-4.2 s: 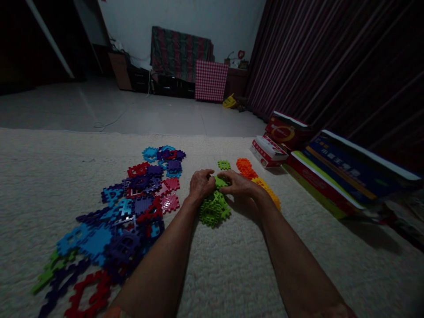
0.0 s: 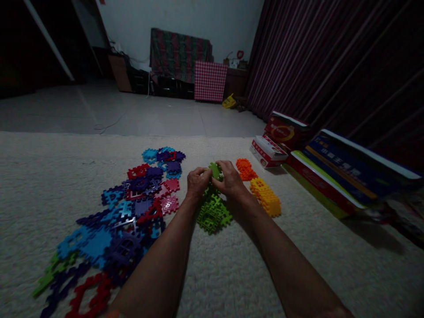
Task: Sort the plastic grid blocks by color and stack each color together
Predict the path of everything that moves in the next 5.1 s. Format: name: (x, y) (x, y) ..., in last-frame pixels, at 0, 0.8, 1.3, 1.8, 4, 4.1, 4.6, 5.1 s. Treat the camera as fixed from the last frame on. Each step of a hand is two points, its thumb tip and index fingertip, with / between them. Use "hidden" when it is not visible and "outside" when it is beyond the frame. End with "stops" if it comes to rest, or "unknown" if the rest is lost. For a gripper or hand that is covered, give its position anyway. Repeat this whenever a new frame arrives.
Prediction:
solid green square block: (215, 170) (221, 163) stops
left hand: (209, 172)/(211, 174) (203, 170)/(206, 167) stops
right hand: (212, 178)/(211, 163) (225, 169)/(222, 162) (227, 181)/(222, 170) (226, 190)/(221, 181) (217, 179)/(216, 183) (217, 178)/(217, 182) (225, 173)/(224, 172) (221, 188)/(221, 180)

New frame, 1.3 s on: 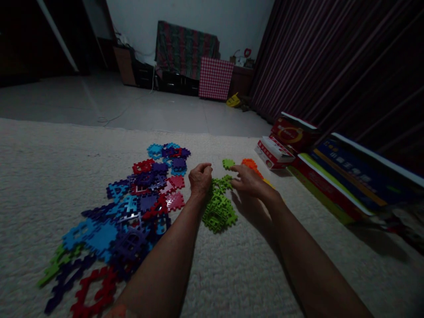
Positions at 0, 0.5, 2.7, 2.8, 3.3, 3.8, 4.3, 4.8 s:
right hand: (233, 180)/(227, 170) (232, 190)/(227, 180) (223, 178)/(221, 182) (223, 177)/(223, 181) (231, 173)/(230, 172) (226, 187)/(227, 180) (235, 181)/(229, 178) (236, 182)/(231, 179)

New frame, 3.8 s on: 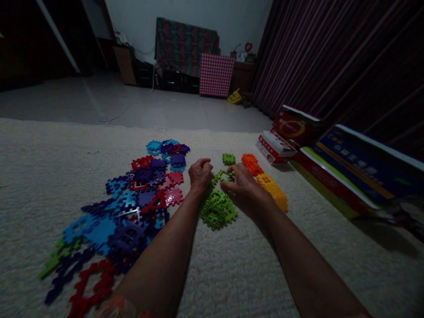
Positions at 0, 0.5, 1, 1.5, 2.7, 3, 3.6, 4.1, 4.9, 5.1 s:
green openwork grid block: (214, 179) (214, 179) (214, 179) (217, 174) (231, 164) (229, 167) (229, 169) (226, 176) hidden hidden
right hand: (226, 182)/(226, 175) (235, 176)/(228, 173) (236, 177)/(230, 174) (214, 179)/(214, 171) (238, 173)/(233, 156) (235, 177)/(228, 160) (235, 179)/(227, 166) (231, 184)/(224, 169) unknown

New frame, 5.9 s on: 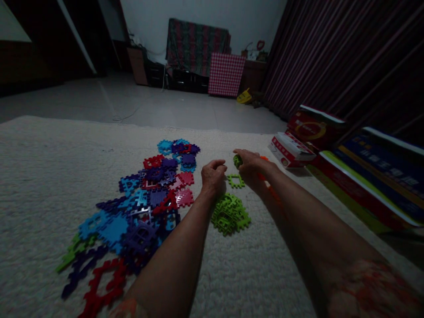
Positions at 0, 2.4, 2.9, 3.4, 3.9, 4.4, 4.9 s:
green square frame block: (235, 181) (243, 158) stops
bunch of green grid blocks: (230, 214) (230, 214) (230, 214) (224, 207) (223, 208) (225, 205) (226, 205)
left hand: (225, 168)/(225, 161) (226, 168)/(225, 162) (225, 168)/(225, 162) (225, 169)/(224, 162) (210, 176)/(214, 170) (212, 186)/(218, 185) (217, 187)/(222, 186)
right hand: (240, 165)/(232, 152) (248, 163)/(241, 154) (245, 169)/(237, 159) (219, 222)/(225, 188) (220, 220)/(223, 193) (225, 215)/(225, 192) (227, 215)/(227, 192)

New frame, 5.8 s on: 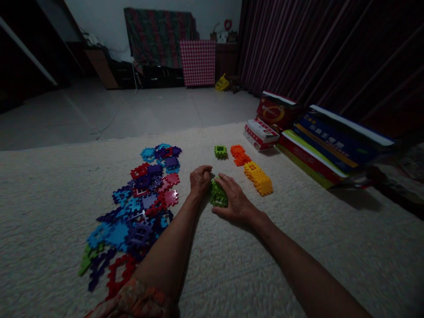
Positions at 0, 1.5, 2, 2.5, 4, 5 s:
bunch of green grid blocks: (218, 193) (217, 173) (216, 174) (215, 174) (207, 177) (210, 177)
left hand: (205, 173)/(212, 169) (204, 171)/(210, 166) (203, 170)/(208, 165) (204, 170)/(209, 164) (197, 164)/(201, 160) (195, 163)/(198, 160)
right hand: (215, 206)/(213, 179) (215, 180)/(214, 165) (214, 182)/(212, 167) (216, 181)/(211, 167) (205, 189)/(200, 170) (223, 163)/(222, 171)

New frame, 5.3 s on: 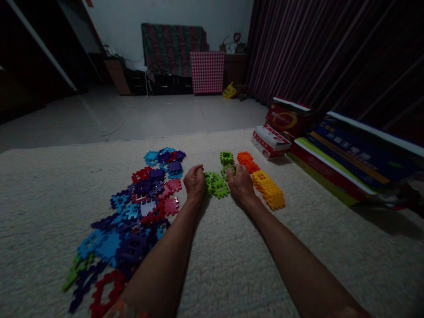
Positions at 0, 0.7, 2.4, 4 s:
green lattice block: (227, 170) (226, 172) (228, 165) (227, 159)
left hand: (200, 170)/(204, 167) (192, 170)/(191, 164) (195, 170)/(195, 163) (197, 171)/(197, 164)
right hand: (229, 169)/(230, 169) (224, 177)/(227, 169) (226, 172)/(230, 161) (240, 167)/(250, 149)

